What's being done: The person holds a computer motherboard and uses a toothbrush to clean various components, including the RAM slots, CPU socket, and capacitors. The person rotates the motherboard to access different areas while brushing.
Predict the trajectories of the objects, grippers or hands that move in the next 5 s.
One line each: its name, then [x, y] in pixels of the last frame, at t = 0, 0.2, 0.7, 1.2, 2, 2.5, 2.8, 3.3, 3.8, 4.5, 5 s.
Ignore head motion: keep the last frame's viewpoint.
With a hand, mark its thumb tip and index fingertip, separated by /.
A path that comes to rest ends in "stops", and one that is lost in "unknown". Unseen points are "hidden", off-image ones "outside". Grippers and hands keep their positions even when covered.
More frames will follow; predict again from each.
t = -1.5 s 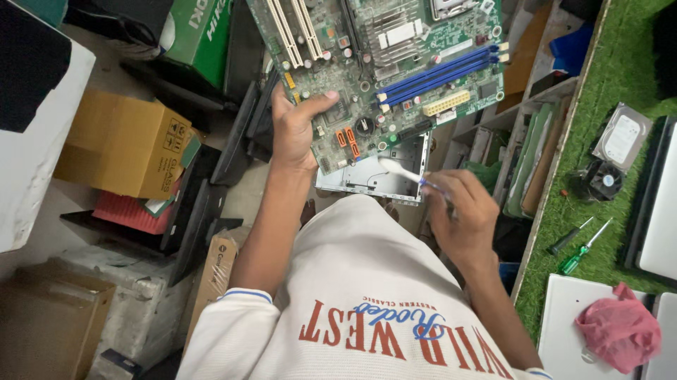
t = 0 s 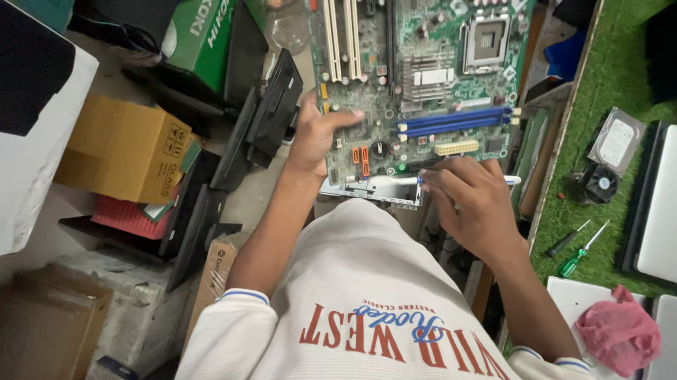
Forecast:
green computer motherboard: [418, 58] [423, 56] [419, 50] [410, 36] [424, 25] [424, 25] [406, 15] [377, 5] [375, 6] outside outside
white and blue toothbrush: [442, 180] [446, 180] [444, 187] [441, 169] [489, 123] [480, 119] [435, 173] [406, 151] [409, 157] [409, 154] [427, 149]
left hand: [357, 118]/[364, 84] [363, 112]/[363, 81] [356, 107]/[353, 73] [350, 88]/[347, 53] [356, 83]/[353, 43] [358, 81]/[352, 42] [357, 78]/[351, 45] [356, 87]/[337, 58] [354, 86]/[335, 58] [368, 91]/[348, 65] [365, 88]/[348, 65]
right hand: [434, 188]/[430, 183] [436, 186]/[430, 181] [432, 194]/[430, 192] [430, 173]/[430, 168] [461, 129]/[458, 126] [449, 129]/[451, 128] [427, 170]/[429, 159] [405, 144]/[406, 145] [405, 147]/[408, 149] [407, 139]/[410, 141] [421, 131]/[420, 133]

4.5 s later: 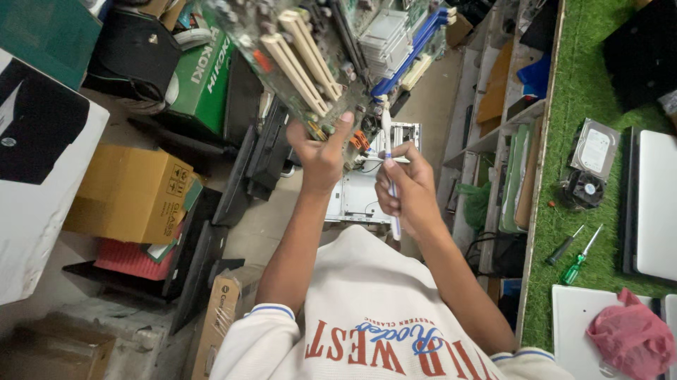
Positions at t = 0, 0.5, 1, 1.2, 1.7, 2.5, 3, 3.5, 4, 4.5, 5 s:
green computer motherboard: [354, 37] [356, 33] [339, 30] [339, 27] [340, 32] [336, 32] [335, 35] [343, 44] [359, 43] stops
white and blue toothbrush: [390, 171] [406, 165] [400, 165] [404, 175] [413, 165] [399, 188] [409, 176] [493, 133] [468, 108] [469, 104] [491, 100]
left hand: [347, 117]/[327, 96] [344, 115]/[327, 96] [335, 114]/[312, 88] [331, 111]/[308, 82] [326, 114]/[300, 87] [319, 115]/[293, 86] [316, 117]/[292, 87] [315, 119]/[295, 88] [328, 120]/[311, 89] stops
right hand: [387, 157]/[390, 160] [399, 149]/[398, 151] [399, 159]/[403, 159] [398, 167]/[401, 167] [406, 166]/[409, 164] [395, 182]/[397, 184] [403, 174]/[404, 175] [472, 136]/[468, 135] [436, 123]/[457, 112] [433, 120]/[457, 112] [443, 108]/[463, 99]

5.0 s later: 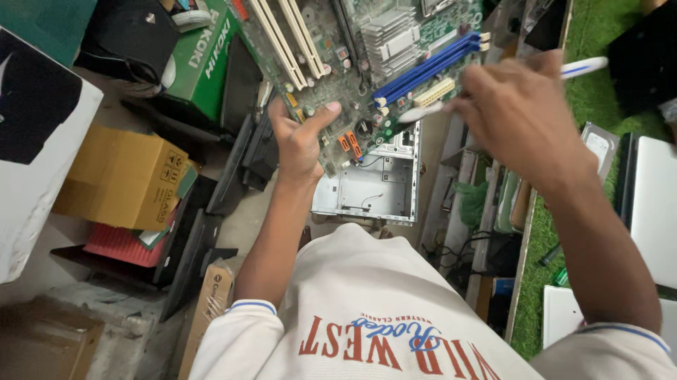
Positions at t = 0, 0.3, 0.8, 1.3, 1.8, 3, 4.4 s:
green computer motherboard: [368, 32] [360, 34] [361, 31] [367, 33] [350, 28] [358, 33] [365, 37]
white and blue toothbrush: [499, 92] [488, 94] [477, 99] [483, 95] [482, 100] [456, 123] [468, 123]
left hand: [334, 106]/[319, 76] [335, 104]/[322, 75] [330, 106]/[315, 72] [326, 105]/[315, 68] [314, 99]/[296, 67] [323, 105]/[312, 73] [325, 109]/[317, 80]
right hand: [450, 100]/[470, 90] [441, 104]/[466, 98] [444, 109]/[468, 99] [444, 106]/[463, 96] [442, 108]/[465, 104] [424, 127]/[439, 122] [452, 130]/[469, 132]

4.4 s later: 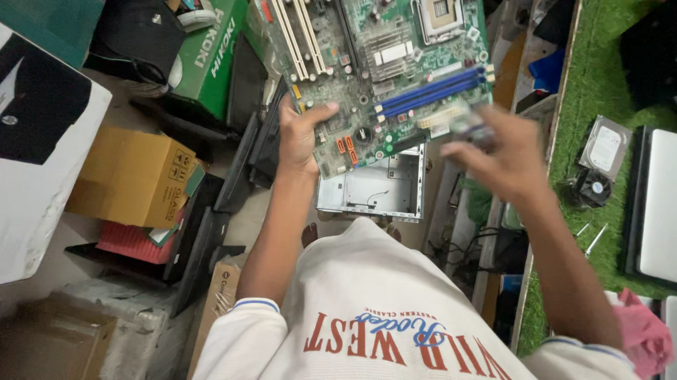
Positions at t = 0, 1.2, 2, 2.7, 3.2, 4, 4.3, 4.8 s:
green computer motherboard: [376, 40] [388, 80] [393, 72] [390, 72] [385, 67] [383, 59] [377, 51] [373, 49]
white and blue toothbrush: [476, 127] [530, 150] [462, 160] [456, 161] [448, 170] [442, 166] [418, 190] [462, 162]
left hand: [335, 110]/[327, 81] [339, 84]/[334, 60] [348, 68]/[345, 49] [346, 70]/[340, 49] [340, 62]/[335, 42] [335, 59]/[328, 36] [331, 56]/[312, 30] [321, 56]/[313, 38]
right hand: [460, 133]/[477, 136] [553, 131]/[513, 146] [435, 160]/[453, 162] [431, 164]/[446, 158] [424, 176]/[439, 173] [416, 173]/[425, 171] [403, 194]/[411, 188] [450, 163]/[443, 156]

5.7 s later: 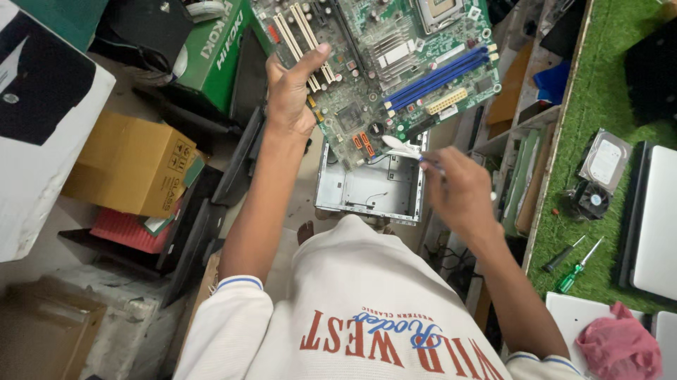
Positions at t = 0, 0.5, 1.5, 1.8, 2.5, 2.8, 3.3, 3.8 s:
green computer motherboard: [378, 44] [379, 45] [379, 54] [374, 42] [374, 32] stops
white and blue toothbrush: [437, 167] [437, 160] [438, 168] [428, 167] [412, 162] [416, 162] [409, 170] [415, 162]
left hand: [325, 49]/[315, 31] [324, 53]/[314, 29] [326, 61]/[315, 36] [324, 48]/[317, 36] [320, 51]/[308, 39] [322, 52]/[309, 40] [325, 57]/[311, 44] [321, 57]/[306, 42]
right hand: [428, 162]/[429, 159] [425, 163]/[427, 159] [427, 166]/[429, 160] [419, 169]/[424, 168] [405, 159]/[408, 166] [410, 155]/[414, 160] stops

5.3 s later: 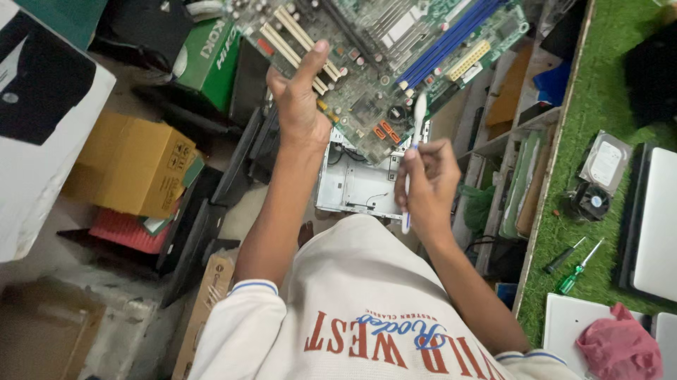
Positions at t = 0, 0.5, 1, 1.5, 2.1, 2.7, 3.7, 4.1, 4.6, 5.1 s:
green computer motherboard: [376, 25] [368, 24] [385, 60] [423, 105] [393, 127] [377, 108] [373, 101] [373, 105] [375, 107] [382, 103]
white and blue toothbrush: [411, 161] [407, 168] [457, 137] [511, 126] [500, 173] [476, 155] [462, 125] [479, 121] [482, 113] [473, 117]
left hand: [324, 51]/[310, 38] [316, 53]/[298, 39] [330, 93]/[307, 74] [267, 89]/[316, 77] [345, 143]/[346, 120] [328, 142]/[323, 116] [322, 148]/[316, 120] [315, 146]/[315, 117] [318, 149]/[318, 119] [324, 151]/[317, 121]
right hand: [410, 151]/[418, 157] [405, 153]/[411, 160] [467, 121]/[455, 114] [491, 123]/[485, 117] [509, 158]/[487, 149] [479, 175]/[480, 148] [464, 156]/[465, 124] [490, 146]/[484, 119] [492, 142]/[486, 114] [472, 145]/[476, 116]

